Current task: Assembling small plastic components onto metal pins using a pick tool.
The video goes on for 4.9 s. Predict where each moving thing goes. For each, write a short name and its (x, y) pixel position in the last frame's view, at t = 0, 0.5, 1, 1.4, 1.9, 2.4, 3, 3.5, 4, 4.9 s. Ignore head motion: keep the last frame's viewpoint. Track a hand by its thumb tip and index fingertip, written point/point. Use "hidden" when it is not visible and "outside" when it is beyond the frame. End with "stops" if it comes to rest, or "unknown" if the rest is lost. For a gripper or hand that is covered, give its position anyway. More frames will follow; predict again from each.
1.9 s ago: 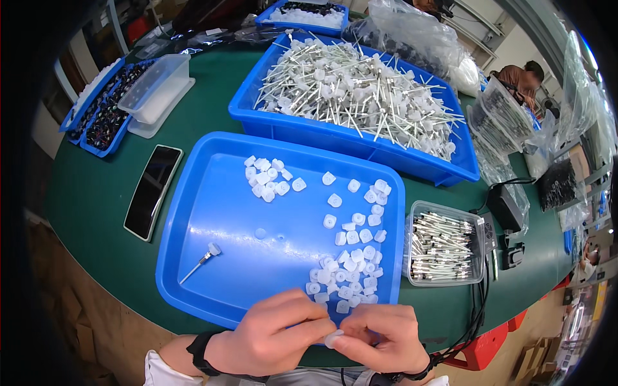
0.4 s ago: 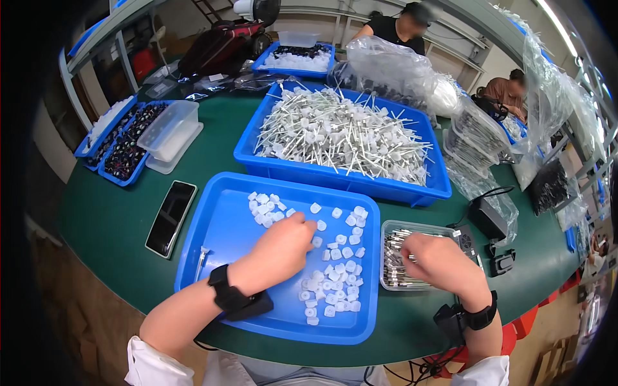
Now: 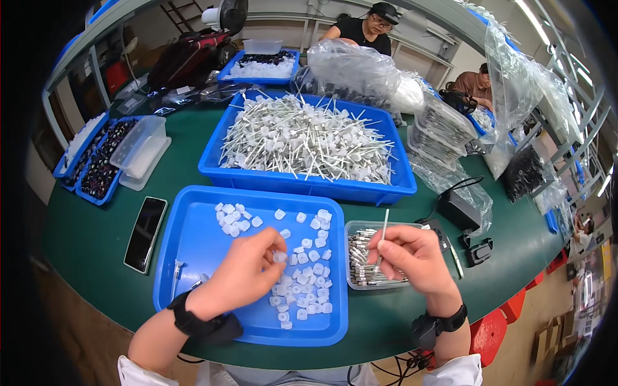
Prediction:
translucent white plastic cap: (279, 257) (260, 285) (261, 297) (264, 298) (275, 306) (267, 304) (270, 307) (267, 307) (260, 310) (256, 311)
metal pin with pale stem: (383, 236) (320, 283) (333, 294) (328, 309) (349, 320) (334, 327) (329, 340) (325, 349) (316, 350) (303, 342)
left hand: (282, 267)/(279, 257) (268, 291)/(282, 276) (269, 300)/(283, 294) (266, 307)/(283, 296) (279, 317)/(291, 305) (271, 319)/(282, 306) (273, 321)/(282, 311) (279, 325)/(287, 318) (278, 326)/(284, 324) (276, 326)/(281, 327)
right hand: (381, 245)/(368, 238) (310, 280)/(286, 285) (319, 293)/(309, 288) (311, 313)/(302, 302) (322, 326)/(327, 324) (310, 328)/(324, 318) (305, 342)/(309, 338) (298, 342)/(302, 339) (292, 348)/(296, 344) (293, 345)/(289, 339)

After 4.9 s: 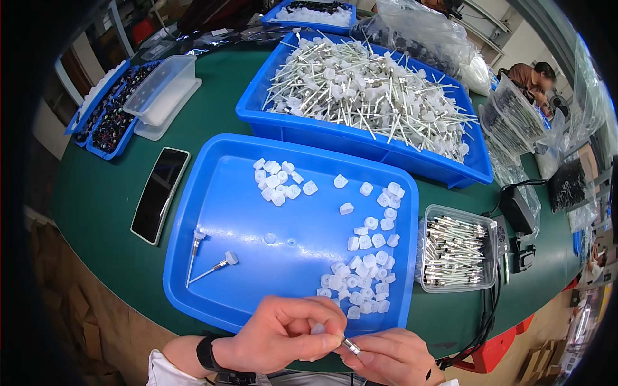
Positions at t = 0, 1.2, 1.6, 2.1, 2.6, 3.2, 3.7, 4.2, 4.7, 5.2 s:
translucent white plastic cap: (318, 329) (333, 333) (335, 333) (331, 327) (329, 320) (324, 313) (326, 316) (327, 315) (330, 327) (326, 316)
metal pin with pale stem: (359, 353) (389, 353) (391, 358) (370, 367) (367, 362) (362, 354) (364, 360) (365, 360) (367, 364) (376, 336)
left hand: (331, 336)/(338, 337) (319, 330)/(338, 321) (324, 332)/(340, 320) (326, 329)/(335, 314) (319, 324)/(333, 308) (317, 319)/(326, 303) (316, 320)/(332, 302) (319, 322)/(334, 299) (327, 330)/(335, 312) (323, 321)/(329, 303)
right hand: (345, 354)/(345, 351) (362, 356)/(358, 344) (357, 358)/(366, 344) (343, 348)/(358, 344) (343, 343)/(359, 339) (338, 340)/(348, 334) (338, 338)/(355, 335) (341, 339)/(357, 337) (336, 349)/(350, 337) (382, 366)/(399, 310)

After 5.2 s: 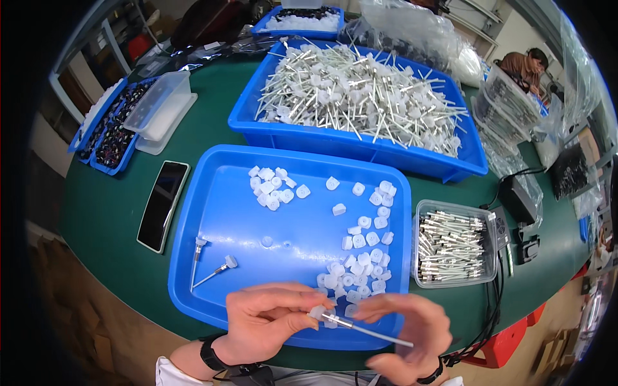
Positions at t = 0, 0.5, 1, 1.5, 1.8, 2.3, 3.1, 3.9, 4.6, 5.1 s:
translucent white plastic cap: (318, 313) (328, 313) (325, 326) (327, 336) (329, 338) (334, 330) (346, 343) (275, 292) (229, 260) (230, 262)
metal pin with pale stem: (367, 331) (348, 323) (344, 333) (342, 340) (343, 342) (339, 343) (334, 344) (261, 304) (214, 267) (211, 271)
left hand: (315, 317)/(319, 300) (324, 323)/(333, 293) (322, 334)/(329, 313) (324, 345)/(332, 325) (323, 348)/(336, 325) (328, 331)/(330, 311) (335, 341)/(339, 333) (269, 303)/(262, 294) (225, 287)/(219, 269) (319, 289)/(314, 271)
right hand: (368, 359)/(384, 304) (345, 330)/(351, 314) (350, 334)/(355, 331) (348, 344)/(353, 336) (349, 346)/(354, 340) (343, 328)/(354, 305) (340, 350)/(354, 336) (416, 305)/(408, 304) (433, 255)/(434, 247) (431, 267)/(435, 262)

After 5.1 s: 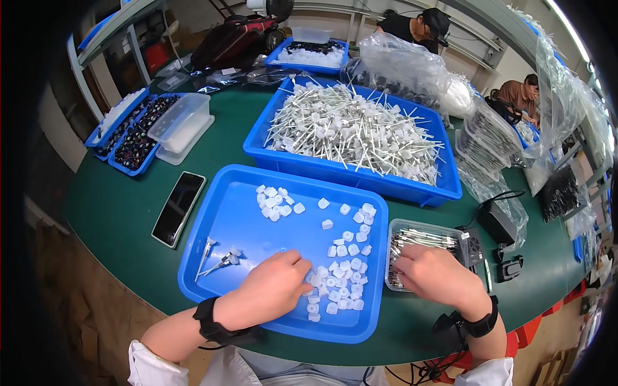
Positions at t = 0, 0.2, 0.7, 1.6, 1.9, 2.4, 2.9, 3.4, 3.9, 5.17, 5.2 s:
translucent white plastic cap: hidden hidden (319, 284) (303, 306) (304, 308) (301, 307) (300, 306) (297, 306) (294, 306) (301, 310) (301, 310)
metal pin with pale stem: hidden hidden (408, 275) (360, 332) (348, 336) (339, 338) (339, 343) (328, 340) (314, 323) (311, 316) (311, 316)
left hand: (308, 289)/(305, 274) (321, 284)/(315, 274) (313, 288)/(321, 277) (298, 306)/(312, 294) (299, 310)/(314, 298) (291, 309)/(311, 294) (296, 307)/(308, 295) (288, 309)/(304, 294) (285, 311)/(299, 293) (294, 315)/(304, 298) (295, 316)/(305, 299)
right hand: (406, 276)/(410, 273) (403, 276)/(401, 269) (417, 268)/(409, 256) (324, 327)/(329, 316) (320, 328)/(327, 323) (315, 335)/(321, 326) (315, 330)/(320, 319) (311, 326)/(319, 317) (311, 327)/(319, 318) (309, 322)/(317, 314) (307, 324)/(318, 313)

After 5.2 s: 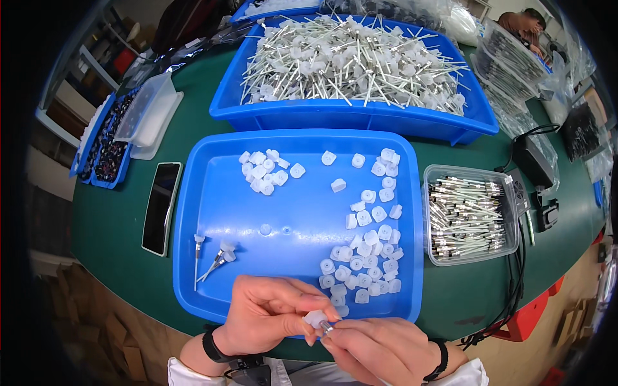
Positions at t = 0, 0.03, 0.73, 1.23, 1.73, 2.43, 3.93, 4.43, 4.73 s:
translucent white plastic cap: (316, 318) (316, 318) (324, 309) (328, 326) (330, 325) (324, 317) (332, 342) (217, 249) (217, 250)
metal pin with pale stem: (330, 330) (330, 330) (346, 314) (344, 329) (345, 329) hidden hidden (209, 261) (206, 269)
left hand: (309, 325)/(317, 302) (310, 326)/(319, 303) (320, 317)/(326, 285) (322, 335)/(332, 311) (320, 336)/(336, 309) (332, 329)/(338, 310) (308, 336)/(308, 330) (204, 252)/(198, 245) (289, 292)/(287, 273)
right hand: (328, 335)/(338, 328) (327, 337)/(338, 328) (344, 320)/(352, 308) (345, 334)/(348, 330) (345, 335)/(345, 332) (330, 328)/(328, 314) (346, 349)/(344, 348) (462, 251)/(462, 243) (452, 239)/(455, 235)

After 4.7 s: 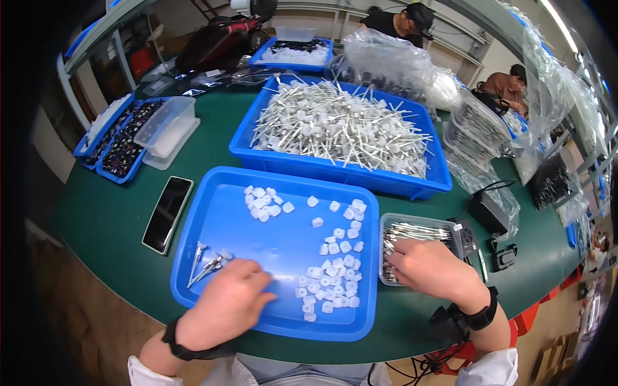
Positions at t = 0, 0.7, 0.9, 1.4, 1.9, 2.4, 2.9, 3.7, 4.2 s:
translucent white plastic cap: (301, 292) (282, 273) (278, 272) (292, 307) (292, 310) (294, 316) (290, 312) stops
metal pin with pale stem: hidden (400, 333) (379, 353) (364, 317) (341, 334) (341, 333) (341, 333) (335, 346) (327, 346)
left hand: (269, 298)/(270, 282) (283, 279)/(287, 270) (277, 271)/(281, 268) (285, 307)/(299, 294) (288, 311)/(299, 298) (286, 317)/(302, 303) (284, 315)/(299, 300) stops
right hand: (403, 270)/(406, 267) (379, 311)/(369, 297) (362, 341)/(336, 329) (333, 321)/(328, 306) (321, 329)/(322, 325) (315, 341)/(316, 331) (317, 334)/(321, 322) (310, 337)/(316, 329) (308, 337)/(312, 327)

